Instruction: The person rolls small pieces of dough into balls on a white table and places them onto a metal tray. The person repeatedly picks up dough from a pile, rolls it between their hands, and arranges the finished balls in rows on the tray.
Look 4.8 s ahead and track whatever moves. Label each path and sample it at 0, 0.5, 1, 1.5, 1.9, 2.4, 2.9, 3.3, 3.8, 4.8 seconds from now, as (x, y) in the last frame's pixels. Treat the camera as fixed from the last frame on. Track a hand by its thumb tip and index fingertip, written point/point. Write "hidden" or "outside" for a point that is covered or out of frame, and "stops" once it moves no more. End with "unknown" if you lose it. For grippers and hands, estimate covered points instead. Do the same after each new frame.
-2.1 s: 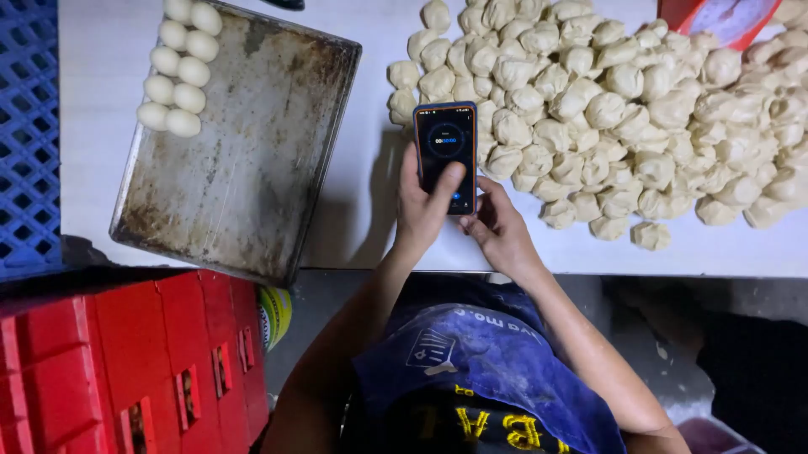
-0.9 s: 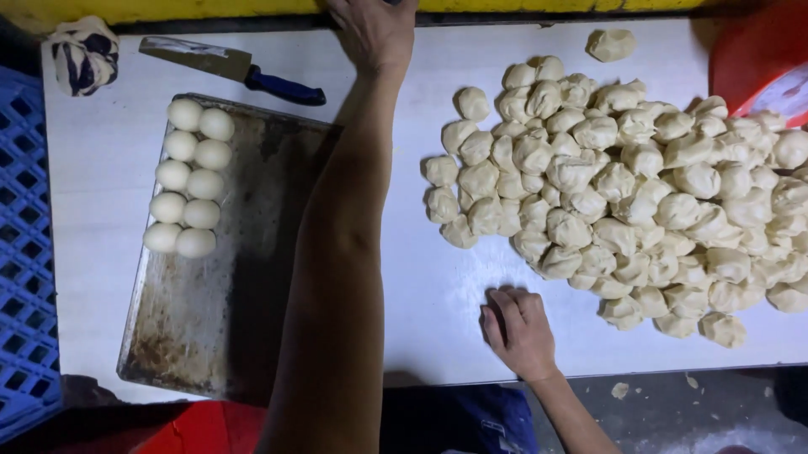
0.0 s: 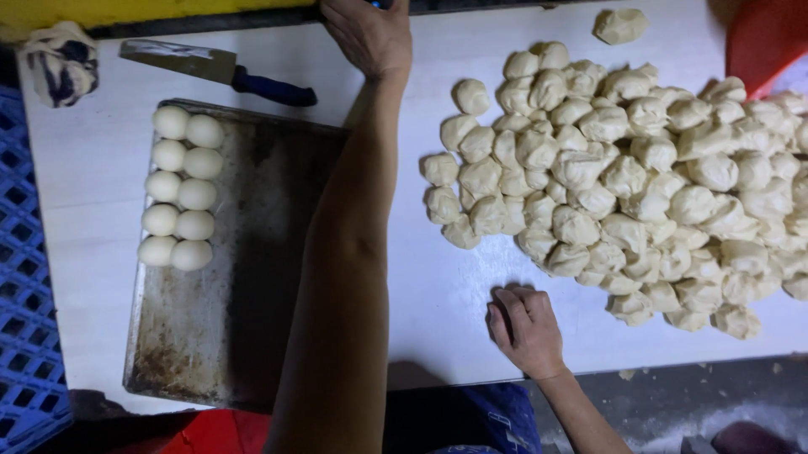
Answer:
smartphone: (377, 4) hidden hidden hidden (365, 31) stops
dough piece: (487, 216) (487, 216) (500, 211) (442, 390) hidden hidden hidden hidden hidden hidden
left hand: outside (425, 57)/(363, 39) (504, 221)/(509, 206) (455, 399)/(450, 392) (451, 282)/(444, 267) (453, 280)/(451, 261) (418, 308)/(410, 293) (439, 328)/(433, 320) (441, 257)/(434, 240) (401, 369)/(400, 354)
right hand: (491, 309)/(497, 291) (500, 308)/(503, 291) (521, 324)/(521, 308) (548, 366)/(551, 349) (459, 277)/(478, 271) (467, 269)/(480, 270) (494, 304)/(497, 297) (462, 327)/(475, 320) (458, 256)/(467, 248) (514, 362)/(526, 362)

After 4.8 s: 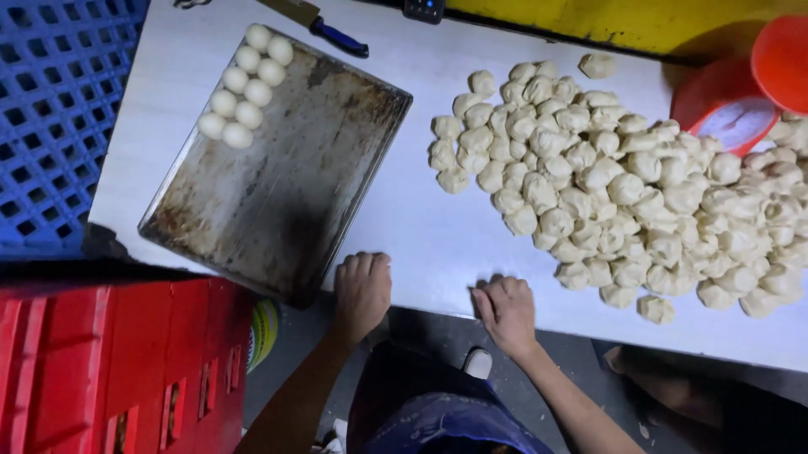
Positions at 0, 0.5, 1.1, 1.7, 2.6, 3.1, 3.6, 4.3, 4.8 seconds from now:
left hand: (384, 268)/(386, 256) (425, 218)/(424, 207) (438, 196)/(433, 175) (435, 183)/(433, 175) (385, 237)/(387, 232) (411, 231)/(408, 228) (425, 209)/(419, 200) (399, 235)/(399, 229) (405, 230)/(408, 222)
right hand: (476, 292)/(486, 297) (438, 229)/(451, 232) (439, 203)/(453, 211) (443, 207)/(455, 214) (477, 285)/(489, 284) (456, 272)/(464, 270) (436, 255)/(451, 256) (474, 276)/(489, 284) (467, 265)/(482, 273)

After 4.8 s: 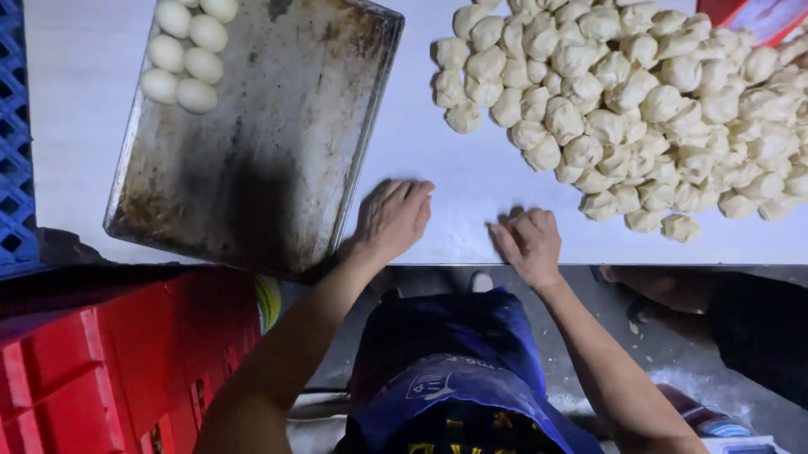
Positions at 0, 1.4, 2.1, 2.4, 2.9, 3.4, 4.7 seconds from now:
dough piece: hidden (129, 129) (176, 135) (185, 136) (174, 97) (177, 94) hidden
dough piece: hidden (349, 172) (191, 142) (195, 140) (202, 137) (207, 145) (207, 145)
left hand: (427, 197)/(430, 188) (128, 127)/(120, 126) (173, 142)/(137, 109) (177, 147)/(147, 112) (149, 96)/(128, 73) (146, 77)/(121, 54) outside
right hand: (494, 225)/(510, 232) (329, 178)/(347, 165) (175, 157)/(174, 124) (178, 150)/(183, 121) (189, 116)/(218, 96) (197, 104)/(222, 91) (234, 44)/(231, 19)

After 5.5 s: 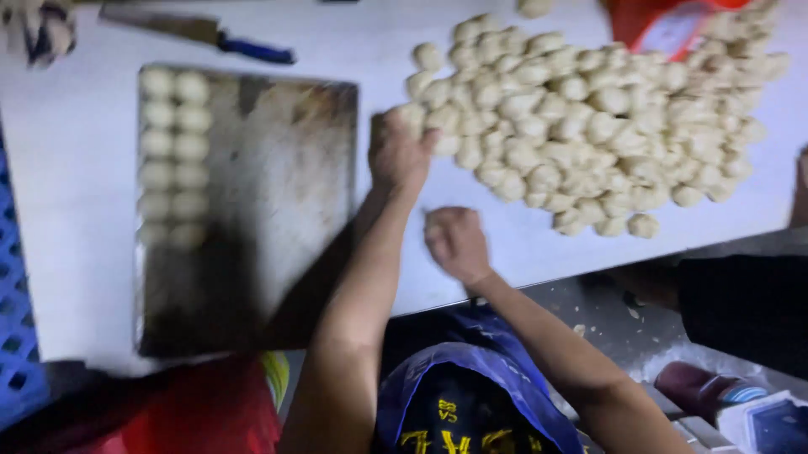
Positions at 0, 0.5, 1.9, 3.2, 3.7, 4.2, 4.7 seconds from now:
left hand: (437, 136)/(402, 116) (438, 240)/(426, 259) (420, 232)/(417, 232) (418, 209)/(410, 188) (408, 224)/(398, 205) (396, 264)/(391, 246) (408, 265)/(407, 247)
right hand: (428, 228)/(428, 230) (511, 277)/(511, 270) (459, 239)/(465, 237) (434, 207)/(438, 205) (452, 223)/(464, 220) (478, 256)/(490, 259) (462, 267)/(470, 261)

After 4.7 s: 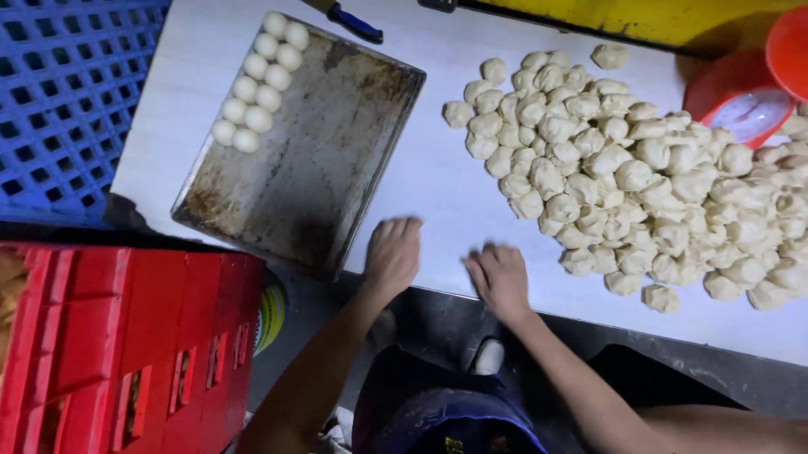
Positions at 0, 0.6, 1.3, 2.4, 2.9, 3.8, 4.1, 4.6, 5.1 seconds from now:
left hand: (416, 237)/(421, 222) (433, 222)/(430, 210) (412, 240)/(416, 228) (449, 171)/(449, 163) (445, 175)/(446, 163) (430, 211)/(430, 200) (448, 184)/(445, 179) (415, 220)/(416, 215) (407, 240)/(409, 230)
right hand: (464, 261)/(474, 260) (463, 252)/(475, 254) (468, 267)/(478, 267) (452, 201)/(466, 208) (466, 203)/(478, 212) (465, 254)/(481, 259) (464, 199)/(477, 210) (478, 237)/(490, 249) (479, 274)/(494, 278)

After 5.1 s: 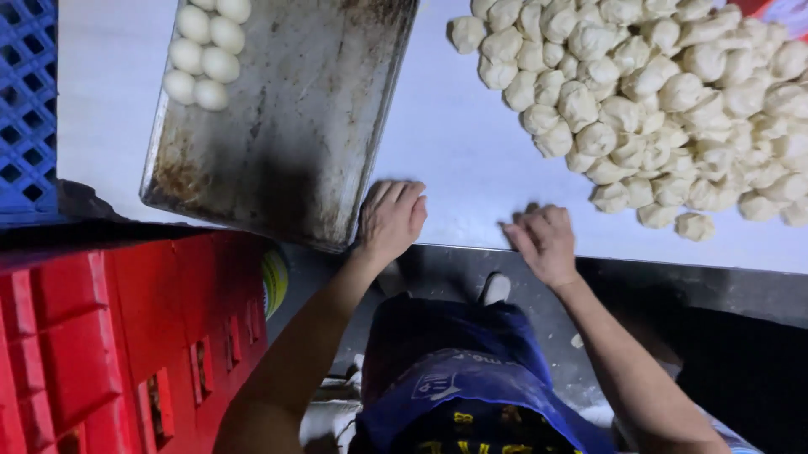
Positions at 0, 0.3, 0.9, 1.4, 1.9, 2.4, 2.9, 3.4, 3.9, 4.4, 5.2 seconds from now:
dough piece: hidden hidden (231, 197) (186, 115) (171, 115) stops
dough piece: hidden hidden (501, 206) (246, 174) (194, 128) (202, 128) stops
dough piece: hidden hidden hidden hidden hidden hidden (559, 12) (474, 201) hidden hidden hidden
left hand: (424, 197)/(425, 186) (473, 152)/(478, 141) (242, 202)/(200, 172) (167, 137)/(141, 91) (149, 119)/(120, 88) (242, 149)/(226, 88) (450, 160)/(456, 144) (439, 177)/(430, 144) (429, 210)/(414, 206) (456, 187)/(450, 179) (456, 177)/(449, 171)
right hand: (506, 227)/(521, 229) (484, 165)/(493, 164) (508, 222)/(494, 197) (230, 189)/(221, 160) (177, 138)/(169, 105) (458, 59)/(462, 14) (553, 6)/outside (465, 213)/(480, 191) (486, 232)/(502, 227) (465, 198)/(477, 187) (471, 196)/(480, 187)

